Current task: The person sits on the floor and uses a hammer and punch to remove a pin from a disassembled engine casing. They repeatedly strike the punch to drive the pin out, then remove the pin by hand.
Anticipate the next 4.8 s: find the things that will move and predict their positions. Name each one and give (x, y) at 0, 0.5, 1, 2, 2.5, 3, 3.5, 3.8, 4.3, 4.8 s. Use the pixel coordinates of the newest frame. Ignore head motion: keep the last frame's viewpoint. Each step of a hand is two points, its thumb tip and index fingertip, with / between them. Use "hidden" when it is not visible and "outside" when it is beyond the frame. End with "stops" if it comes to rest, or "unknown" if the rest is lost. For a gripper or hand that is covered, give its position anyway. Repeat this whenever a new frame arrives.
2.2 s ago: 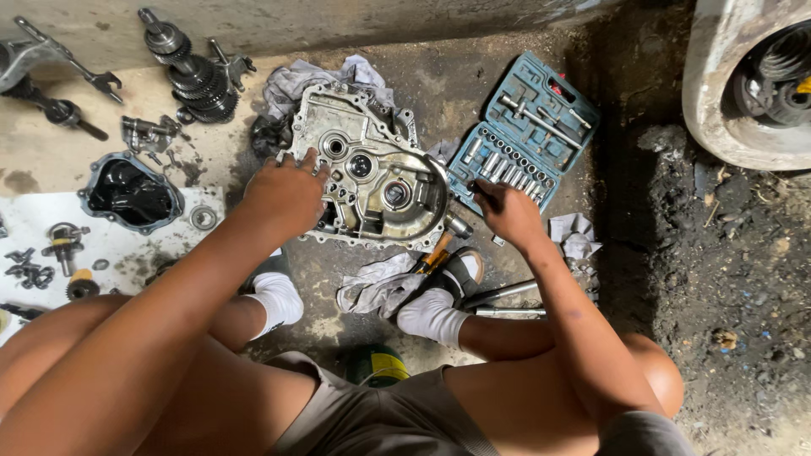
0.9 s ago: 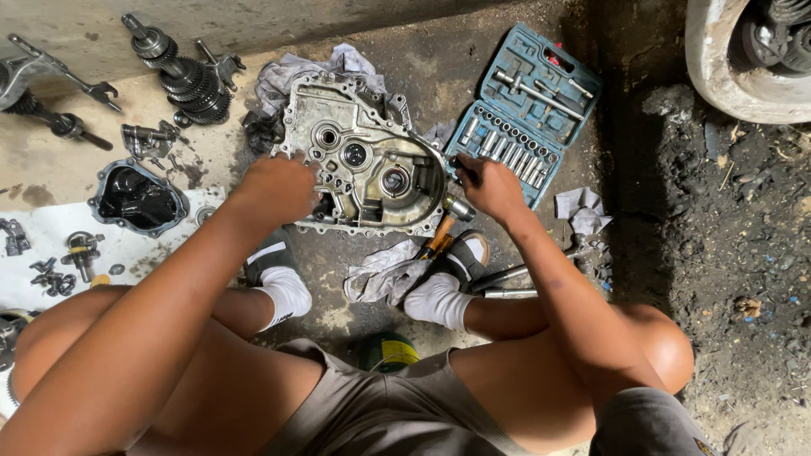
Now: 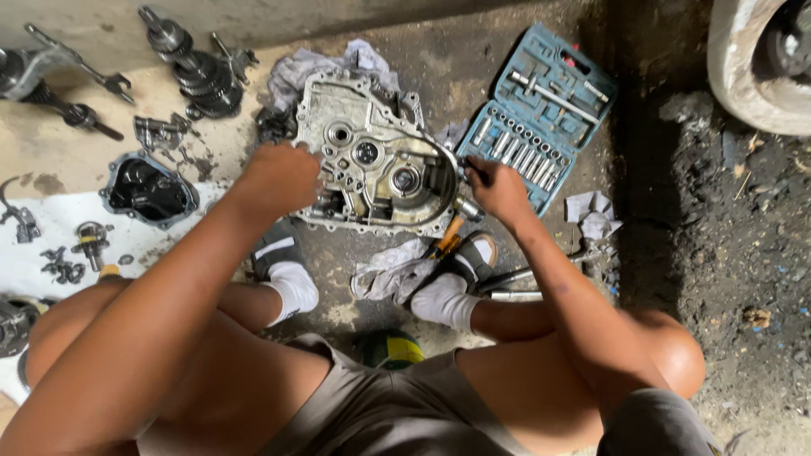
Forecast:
dark-handled flat screwdriver: (465, 162) (465, 161) (468, 166) (462, 161) (469, 160) (467, 156) (466, 149) (463, 148) (475, 153) (478, 153)
left hand: (318, 185)/(310, 168) (312, 188)/(302, 169) (314, 187)/(304, 168) (306, 186)/(290, 173) (312, 184)/(301, 167) stops
right hand: (469, 173)/(470, 160) (472, 173)/(477, 161) (472, 172)/(475, 159) (465, 170)/(468, 154) (472, 170)/(476, 156) (469, 164)/(471, 149) (474, 160)/(469, 145) (474, 160)/(469, 146) (482, 163)/(479, 147) (484, 163)/(479, 148)

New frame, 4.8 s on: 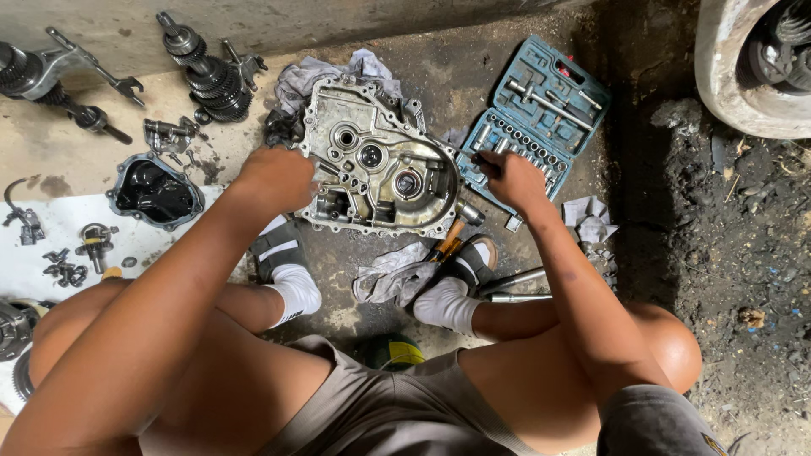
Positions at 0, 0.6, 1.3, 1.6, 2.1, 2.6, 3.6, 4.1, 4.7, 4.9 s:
dark-handled flat screwdriver: (478, 160) (476, 159) (474, 163) (474, 163) (475, 165) (465, 160) (464, 160) (531, 148) (337, 78) (325, 146)
left hand: (313, 187)/(301, 175) (315, 188)/(306, 173) (311, 189)/(299, 174) (312, 187)/(298, 174) (309, 190)/(293, 179) (311, 189)/(298, 177) (312, 190)/(301, 176) (338, 189)/(331, 157) (354, 89)/(341, 136) (308, 178)/(292, 188)
right hand: (483, 169)/(478, 155) (483, 170)/(480, 155) (481, 173)/(478, 158) (480, 173)/(477, 159) (481, 174)/(476, 159) (474, 170)/(470, 154) (470, 168)/(468, 153) (533, 161)/(539, 142) (444, 104)/(439, 104) (440, 148)/(437, 134)

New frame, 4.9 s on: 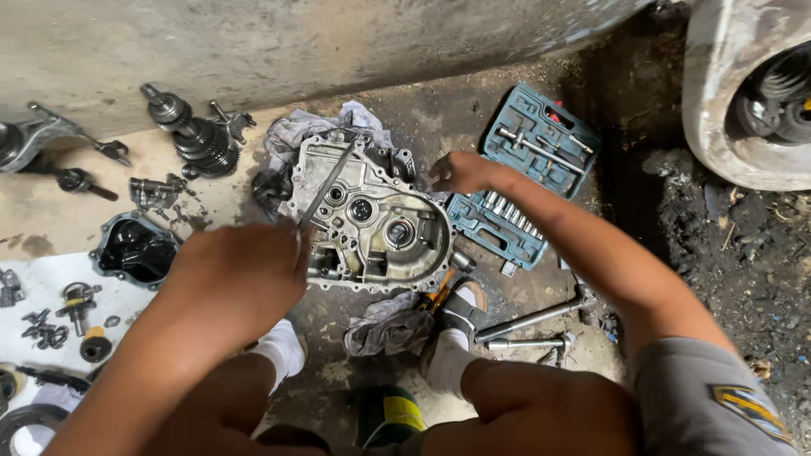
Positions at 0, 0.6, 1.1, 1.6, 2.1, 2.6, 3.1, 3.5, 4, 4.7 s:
dark-handled flat screwdriver: (310, 213) (284, 249) (264, 248) (247, 251) (235, 254) (225, 261) (218, 263) (215, 262) (210, 263) (209, 266)
left hand: (293, 248)/(277, 256) (262, 287)/(253, 302) (242, 291)/(229, 305) (229, 290)/(217, 302) (221, 288)/(210, 302) (209, 302)/(199, 311) (206, 303)/(195, 313) (204, 304)/(190, 317) (200, 305)/(184, 319) (187, 311)/(166, 333)
right hand: (433, 190)/(429, 176) (410, 190)/(407, 189) (431, 191)/(431, 196) (414, 201)/(418, 203) (414, 202)/(412, 200) (417, 203)/(415, 200) (430, 191)/(426, 194) (434, 182)/(431, 187) (448, 190)/(445, 195) (432, 212)/(441, 214)

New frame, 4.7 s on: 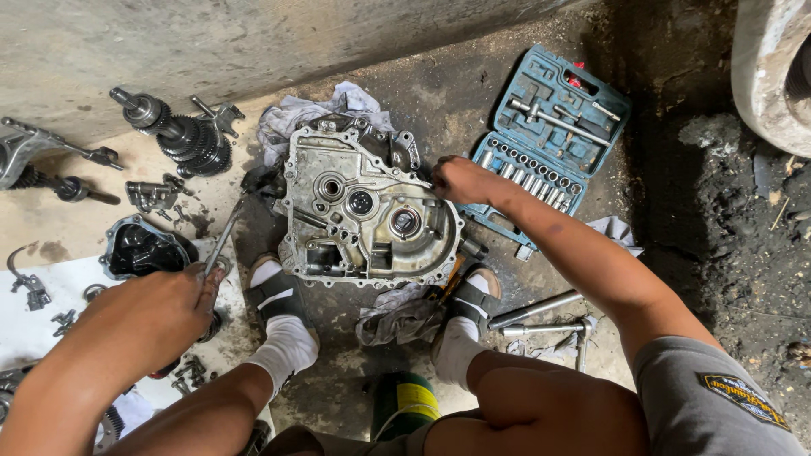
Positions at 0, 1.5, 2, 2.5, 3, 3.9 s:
dark-handled flat screwdriver: (208, 271) (199, 273) (198, 273) (200, 276) (203, 280) (249, 290)
left hand: (189, 318)/(172, 340) (203, 299)/(171, 331) (198, 291)/(167, 327) (196, 309)/(172, 331) (187, 328)/(179, 336) (239, 297)/(219, 322)
right hand: (442, 193)/(452, 195) (453, 200)/(453, 196) (451, 199)/(456, 197) (462, 187)/(460, 188) (407, 175)/(411, 171) (363, 133)/(363, 133)

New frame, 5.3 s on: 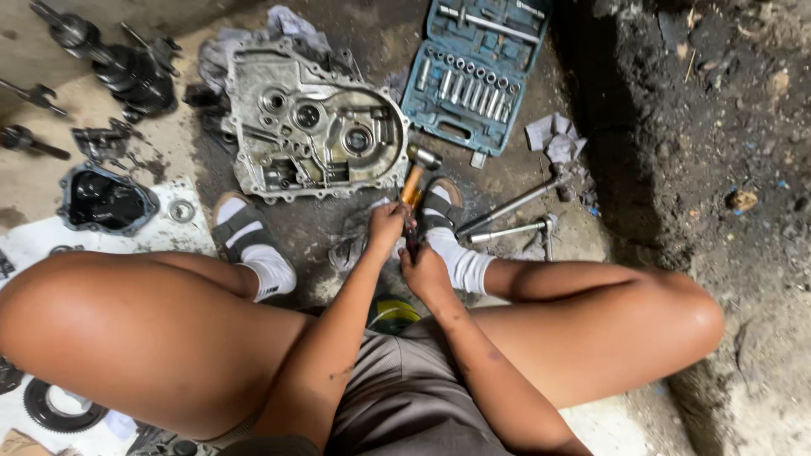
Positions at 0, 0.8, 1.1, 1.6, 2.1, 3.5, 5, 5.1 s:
dark-handled flat screwdriver: (409, 236) (417, 226) (415, 223) (417, 231) (416, 229) (427, 226) (415, 205) (422, 207)
left hand: (411, 193)/(420, 200) (420, 189)/(422, 195) (419, 188)/(417, 195) (417, 187)/(381, 157) (415, 190)/(377, 163) (381, 175)/(384, 168) (373, 181)/(375, 175) (373, 182)/(376, 168)
right hand: (400, 246)/(415, 249) (418, 225)/(418, 224) (411, 236)/(423, 211) (411, 232)/(421, 210) (410, 225)/(418, 207) (433, 216)/(425, 213) (414, 212)/(420, 194) (420, 218)/(426, 200)

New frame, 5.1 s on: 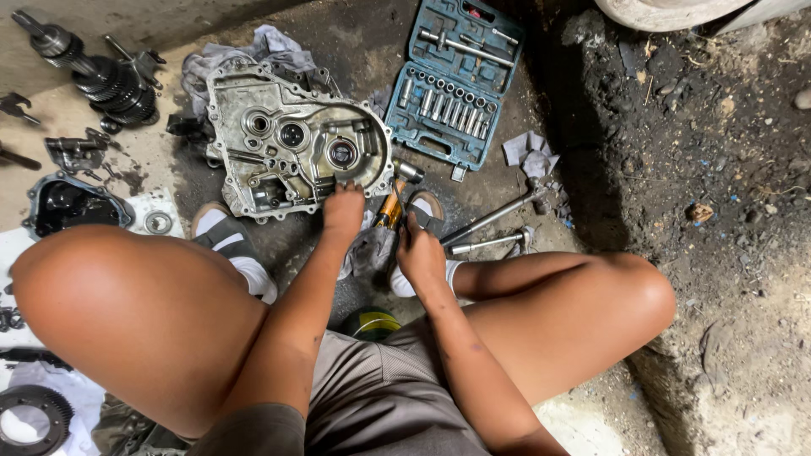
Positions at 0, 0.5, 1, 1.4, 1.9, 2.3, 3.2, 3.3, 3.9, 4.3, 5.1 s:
right hand: (403, 230)/(408, 213) (402, 234)/(408, 217) (398, 226)/(403, 217) (399, 225)/(405, 213) (393, 226)/(401, 210) (409, 213)/(403, 216) (401, 222)/(405, 205) (391, 206)/(396, 194) (398, 228)/(404, 208) (396, 229)/(397, 203) (393, 226)/(394, 201)

